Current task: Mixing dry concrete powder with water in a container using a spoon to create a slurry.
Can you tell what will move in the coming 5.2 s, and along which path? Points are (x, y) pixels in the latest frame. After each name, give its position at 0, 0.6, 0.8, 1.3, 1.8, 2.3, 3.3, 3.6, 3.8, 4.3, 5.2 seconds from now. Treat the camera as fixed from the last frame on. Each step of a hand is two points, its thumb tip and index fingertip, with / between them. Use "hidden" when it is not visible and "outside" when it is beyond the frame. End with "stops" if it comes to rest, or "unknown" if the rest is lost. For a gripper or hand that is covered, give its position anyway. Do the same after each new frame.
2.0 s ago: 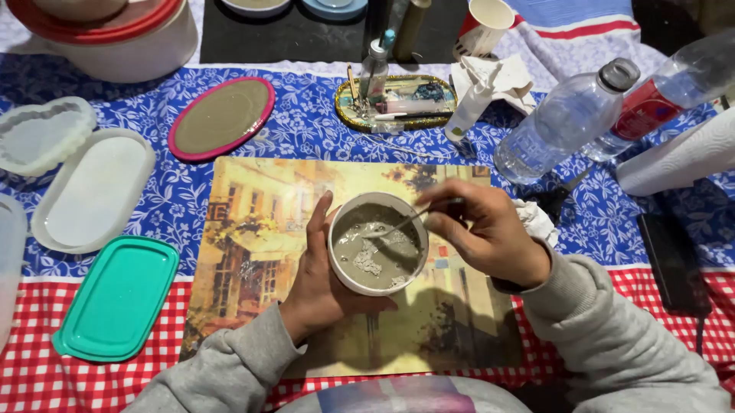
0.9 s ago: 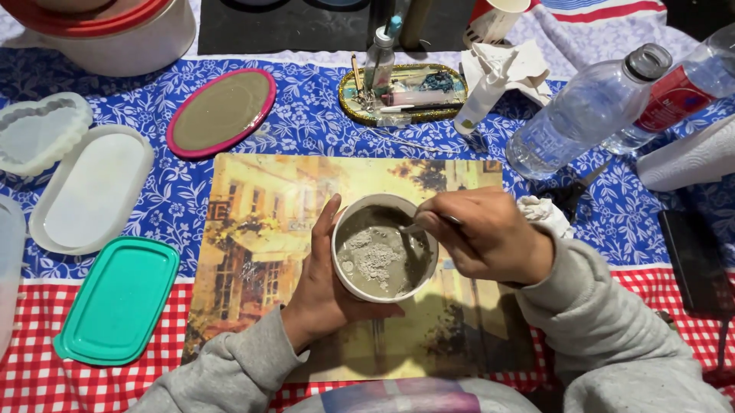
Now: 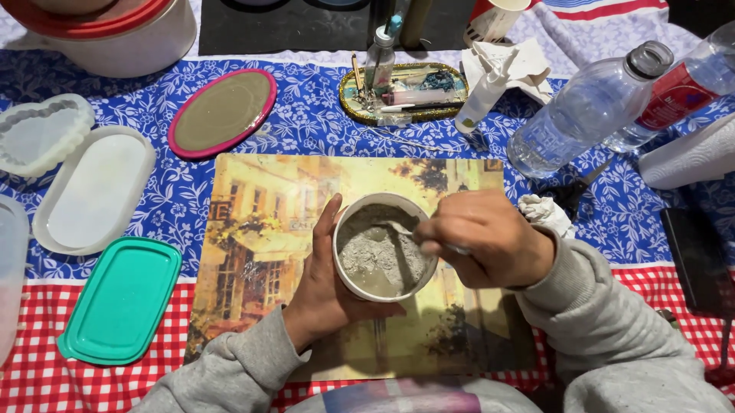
metal spoon: (427, 239) (436, 231) (442, 237) (425, 234) (430, 228) (452, 237) (436, 227) (445, 240) (447, 254) (423, 227) (448, 241)
right hand: (423, 248)/(424, 238) (433, 214)/(432, 224) (449, 219)/(446, 226) (427, 247)/(426, 232) (424, 212)/(438, 224) (466, 230)/(463, 234) (432, 207)/(436, 221) (457, 226)/(453, 236) (459, 264)/(451, 249) (413, 232)/(421, 229) (467, 241)/(457, 236)

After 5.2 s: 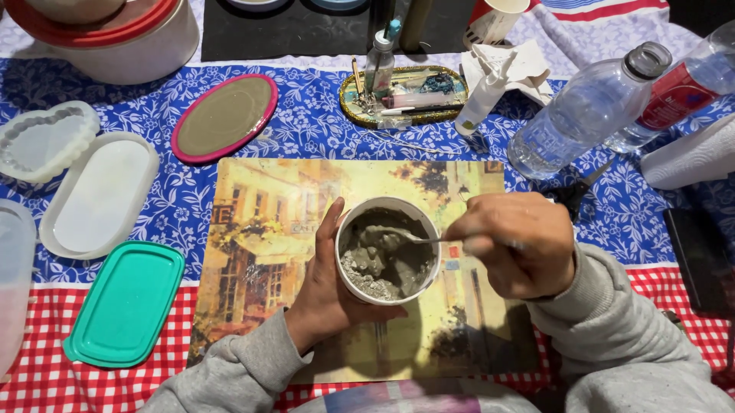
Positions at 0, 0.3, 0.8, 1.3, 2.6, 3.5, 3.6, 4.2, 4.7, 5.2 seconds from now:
metal spoon: (446, 240) (423, 234) (428, 215) (449, 229) (447, 223) (426, 226) (428, 230) (453, 217) (420, 231) (438, 227)
right hand: (465, 240)/(455, 235) (424, 249)/(421, 236) (423, 202)/(437, 214) (462, 201)/(453, 218) (452, 191)/(445, 211) (417, 218)/(431, 228) (422, 214)/(441, 229) (471, 185)/(456, 207) (409, 236)/(422, 234) (439, 197)/(436, 220)

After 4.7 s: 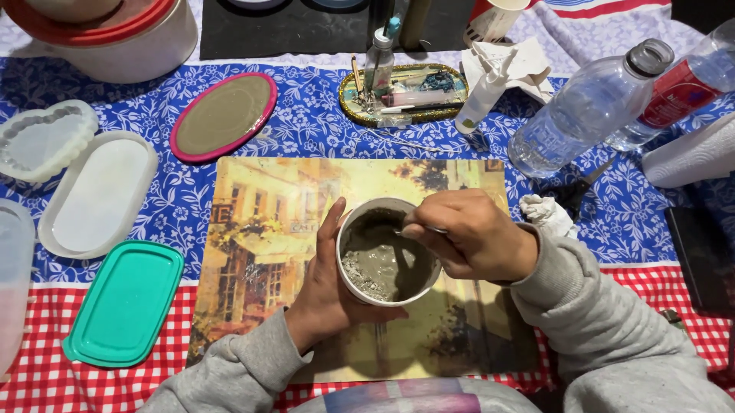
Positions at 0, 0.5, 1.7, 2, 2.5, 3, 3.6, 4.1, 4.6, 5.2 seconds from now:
metal spoon: (420, 231) (438, 227) (439, 251) (441, 252) (432, 250) (428, 238) (444, 215) (421, 236) (432, 256) (445, 261)
right hand: (409, 236)/(422, 233) (440, 196)/(436, 220) (446, 261)/(443, 251) (455, 276)/(441, 251) (437, 259)/(446, 255) (424, 246)/(431, 238) (452, 191)/(447, 204) (423, 221)/(425, 231) (438, 263)/(443, 257) (451, 279)/(443, 257)

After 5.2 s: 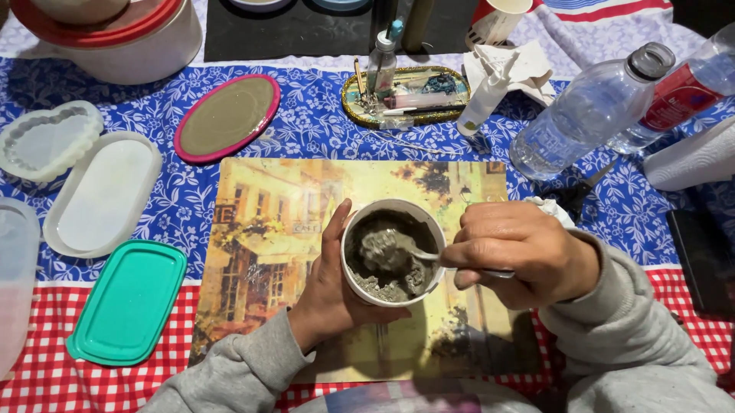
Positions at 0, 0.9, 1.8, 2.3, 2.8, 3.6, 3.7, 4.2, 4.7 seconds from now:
white mixing cup: (393, 252) (390, 254) (390, 251) (389, 251) (391, 249) (411, 236) stops
metal spoon: (448, 262) (422, 274) (416, 269) (422, 274) (427, 281) (454, 246) (454, 245) (458, 250) (457, 251)
round light blue mold: (341, 3) (341, 3) (341, 3) (341, 3) (341, 3) (341, 3) (341, 3) (341, 3) outside
left hand: (405, 318)/(343, 202) (403, 317)/(340, 205) (403, 314)/(340, 201) (402, 316)/(339, 202) (403, 315)/(341, 200) (327, 22)/(331, 18) (333, 31)/(338, 19) (327, 26)/(329, 14) (331, 4)/(330, 10)
right hand: (453, 279)/(445, 257) (425, 289)/(420, 276) (426, 291)/(418, 273) (429, 295)/(418, 273) (435, 305)/(419, 276) (455, 261)/(453, 243) (458, 263)/(457, 247) (468, 270)/(463, 252) (461, 273)/(463, 255)

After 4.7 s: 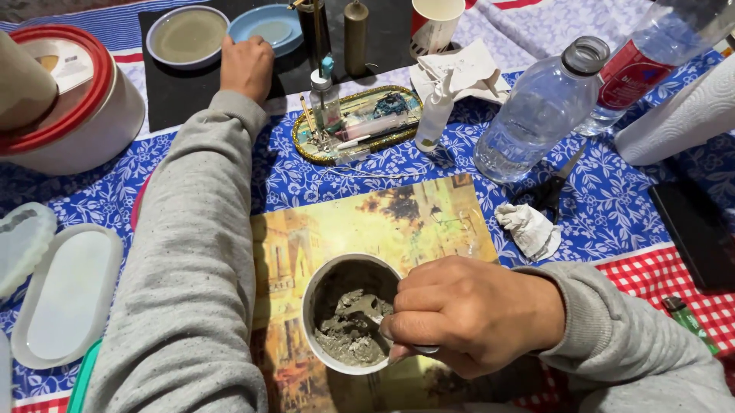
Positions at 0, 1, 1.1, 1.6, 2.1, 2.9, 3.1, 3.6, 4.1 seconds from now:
round light blue mold: (268, 31) (34, 243) (1, 277) (101, 352) (184, 298) (189, 292) stops
pink oval mold filled with concrete: (140, 202) (140, 202) (140, 202) (140, 202) (140, 202) (189, 183) (186, 181) (190, 178) (195, 170)
left hand: (263, 55)/(264, 60) (6, 320)/outside outside outside/(109, 406) (179, 365)/(184, 348) (212, 213)/(152, 143) (198, 223)/(139, 147) (204, 215)/(143, 141) (205, 204)/(146, 137)
right hand: (404, 358)/(401, 339) (400, 340)/(396, 323) (399, 341)/(394, 324) (398, 341)/(391, 325) (398, 346)/(396, 330) (399, 341)/(396, 323) (403, 339)/(400, 322) stops

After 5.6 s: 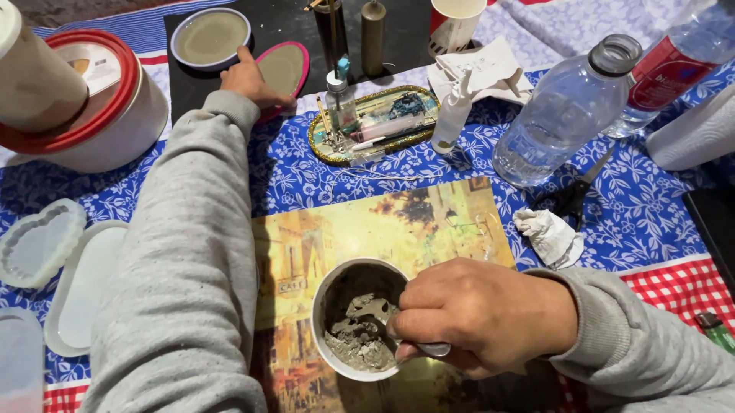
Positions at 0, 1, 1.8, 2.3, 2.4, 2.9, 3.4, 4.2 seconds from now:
white mixing cup: (365, 319) (365, 319) (365, 319) (365, 319) (365, 319) (365, 319) (365, 319) (362, 384)
metal spoon: (404, 337) (405, 340) (403, 340) (405, 340) (405, 339) (409, 338) (402, 342) (400, 359)
pink oval mold filled with concrete: (277, 76) (278, 73) (283, 55) (280, 33) (281, 30) (279, 32) (279, 32) hidden
left hand: (292, 109)/(240, 48) (272, 140)/(261, 132) (303, 102)/(289, 96) (304, 82)/(288, 75) (305, 77)/(288, 72) (288, 79)/(280, 67) (303, 381)/(216, 282) outside/(296, 355)
right hand: (414, 364)/(410, 337) (409, 363)/(405, 339) (413, 363)/(403, 339) (412, 366)/(404, 337) (413, 365)/(405, 337) (412, 363)/(415, 337) (397, 365)/(398, 346) (391, 372)/(403, 367)

